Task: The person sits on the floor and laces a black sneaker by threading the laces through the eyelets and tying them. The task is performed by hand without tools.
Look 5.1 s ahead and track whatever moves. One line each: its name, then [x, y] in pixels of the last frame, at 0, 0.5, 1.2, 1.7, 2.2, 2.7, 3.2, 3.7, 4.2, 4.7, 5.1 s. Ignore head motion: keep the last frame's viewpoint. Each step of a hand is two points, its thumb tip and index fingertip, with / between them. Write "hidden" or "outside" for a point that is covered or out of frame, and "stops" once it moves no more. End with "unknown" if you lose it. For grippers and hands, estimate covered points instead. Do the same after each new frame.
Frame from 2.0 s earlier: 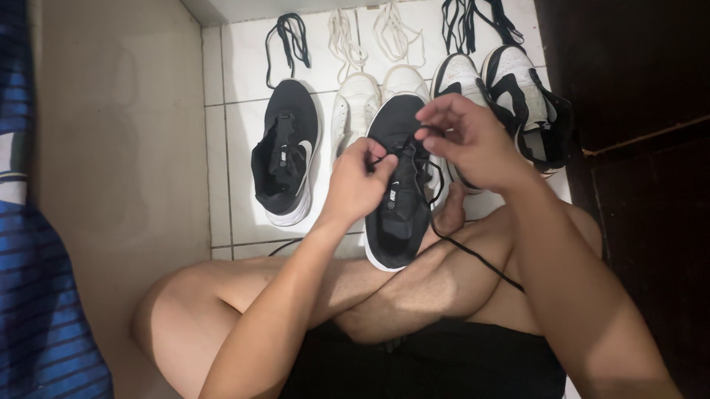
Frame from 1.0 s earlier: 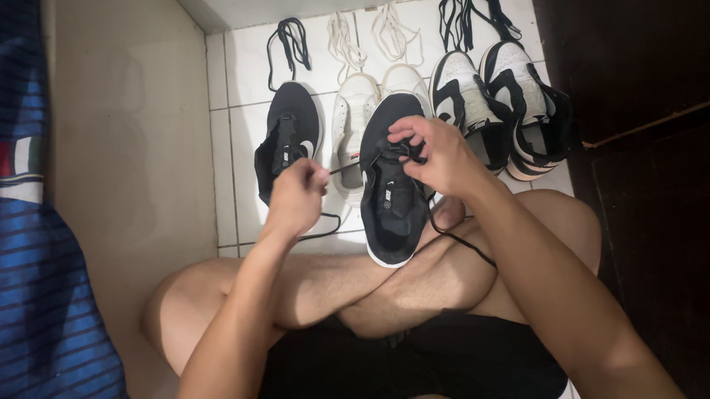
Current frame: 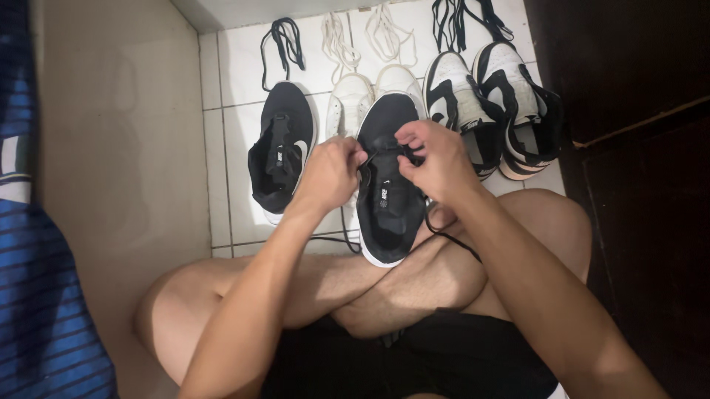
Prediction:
black shoelace: [388, 154] [383, 155] [411, 189] [407, 191] [385, 191] [367, 211] [390, 198] [421, 170] [455, 214] [452, 246] [432, 230]
left hand: [364, 154]/[360, 155] [351, 162]/[348, 170] [351, 212]/[353, 218] [387, 240]/[384, 223] [325, 178]/[305, 167] [350, 231]/[353, 229] [335, 182]/[307, 147] [374, 249]/[382, 204] [363, 352]/[370, 345] [429, 314]/[431, 291] [402, 271]/[405, 263]
right hand: [400, 159]/[400, 134] [394, 165]/[404, 151] [426, 192]/[434, 174] [402, 200]/[408, 183] [394, 214]/[378, 201] [369, 217]/[357, 215] [478, 179]/[461, 178] [454, 230]/[470, 169] [513, 239]/[496, 236] [437, 322]/[448, 283] [407, 293]/[416, 270]

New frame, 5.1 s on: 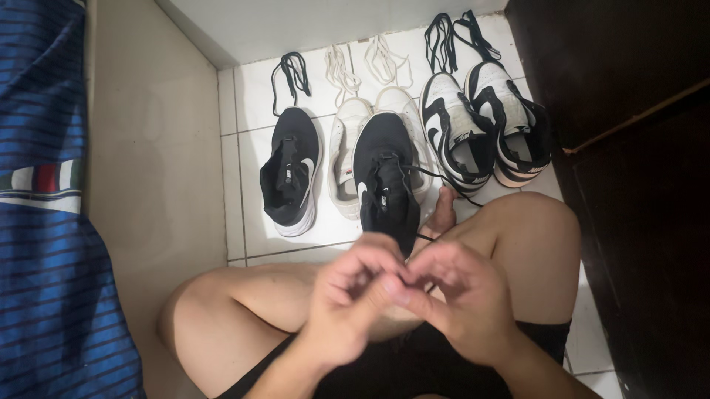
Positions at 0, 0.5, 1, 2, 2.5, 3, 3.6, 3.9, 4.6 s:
black sneaker with white sole: [387, 190] [387, 196] [390, 190] [390, 192] [388, 197] [382, 195] [372, 194] [373, 195] [364, 194]
black shoelace: [426, 235] [399, 179] [403, 173] [413, 178] [448, 188] [475, 212] [411, 184] [398, 176] [394, 175]
left hand: [396, 275]/[399, 268] [389, 166]/[387, 160] [397, 182]/[396, 177] [390, 200]/[383, 167] [368, 206]/[353, 171] [349, 210]/[355, 174] [353, 214]/[348, 180] [355, 213]/[349, 184] [352, 218]/[349, 180]
right hand: [403, 298]/[412, 275] [396, 194]/[411, 180] [413, 183]/[411, 173] [436, 168]/[433, 166] [663, 166]/[642, 166] [684, 268]/[673, 264] [414, 197]/[418, 179] [411, 179]/[405, 174] [401, 192]/[404, 183]

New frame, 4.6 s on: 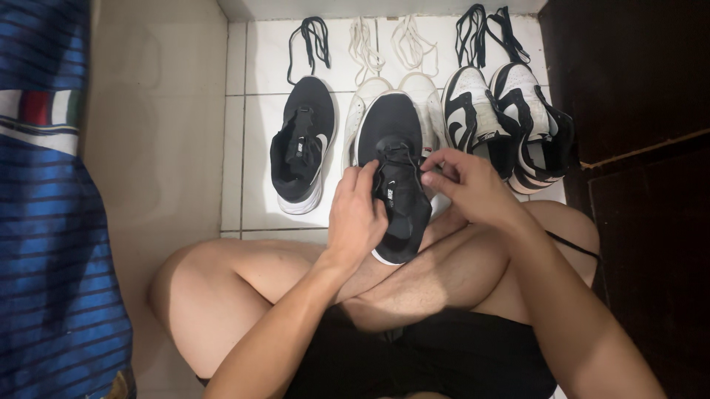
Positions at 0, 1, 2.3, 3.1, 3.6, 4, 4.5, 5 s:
black shoelace: [419, 164] [432, 164] [441, 169] [442, 209] [466, 216] [446, 186] [433, 163] [412, 160]
left hand: [372, 202]/[375, 162] [387, 202]/[386, 171] [430, 236]/[428, 205] [320, 239]/[315, 222] [300, 199]/[298, 188] [345, 205]/[336, 200] [406, 179]/[382, 158] [398, 195]/[383, 158]
right hand: [425, 182]/[427, 174] [425, 163]/[433, 141] [464, 223]/[435, 210] [422, 279]/[411, 263] [478, 281]/[468, 268] [522, 225]/[567, 203] [427, 175]/[429, 171] [407, 173]/[407, 165]

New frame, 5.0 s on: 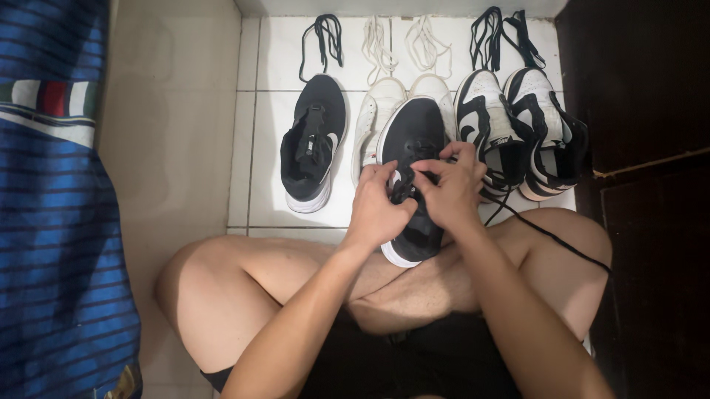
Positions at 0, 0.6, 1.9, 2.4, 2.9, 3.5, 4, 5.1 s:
black shoelace: [422, 166] [420, 168] hidden hidden [382, 173] [418, 164] stops
right hand: [415, 179]/[416, 171] [412, 179]/[415, 175] [432, 209]/[433, 180] [429, 196]/[432, 159] [436, 195]/[446, 161] [446, 198]/[440, 157] [434, 183]/[439, 167] [442, 178]/[439, 152]

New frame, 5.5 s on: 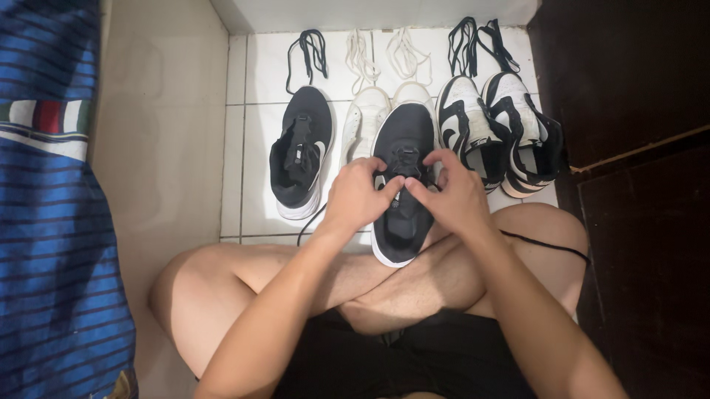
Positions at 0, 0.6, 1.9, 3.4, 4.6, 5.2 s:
black shoelace: [403, 166] [400, 168] [452, 217] [394, 171] [370, 168] [336, 186]
left hand: [399, 179]/[381, 170] [372, 176]/[363, 180] [411, 306]/[422, 290] [393, 192]/[386, 174] [343, 156]/[340, 155] [1, 280]/[15, 290]
right hand: [410, 184]/[428, 164] [414, 190]/[430, 178] [451, 281]/[445, 242] [400, 179]/[404, 171] [413, 188]/[400, 160] [423, 186]/[415, 154]

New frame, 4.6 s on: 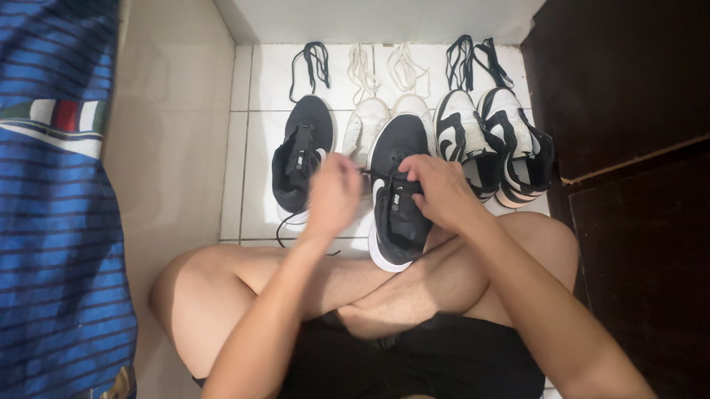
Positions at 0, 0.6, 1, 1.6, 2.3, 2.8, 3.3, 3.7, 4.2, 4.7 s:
black shoelace: [375, 176] [341, 193] [353, 189] [398, 176] [397, 177] [394, 172] [393, 176] [398, 180] [402, 178] [404, 179]
left hand: [349, 164]/[346, 162] [11, 278]/[23, 289] [199, 249]/[190, 241] [388, 178]/[383, 181] [392, 174]/[384, 178] [367, 161]/[366, 172] [380, 174]/[378, 165] [398, 191]/[392, 178] stops
right hand: [417, 196]/[404, 169] [426, 195]/[419, 163] [416, 191]/[424, 175] [413, 188]/[419, 170] [400, 191]/[403, 175] [414, 187]/[411, 160] [411, 188]/[408, 174] [404, 184]/[404, 176] [417, 183]/[409, 171] [418, 188]/[424, 163]

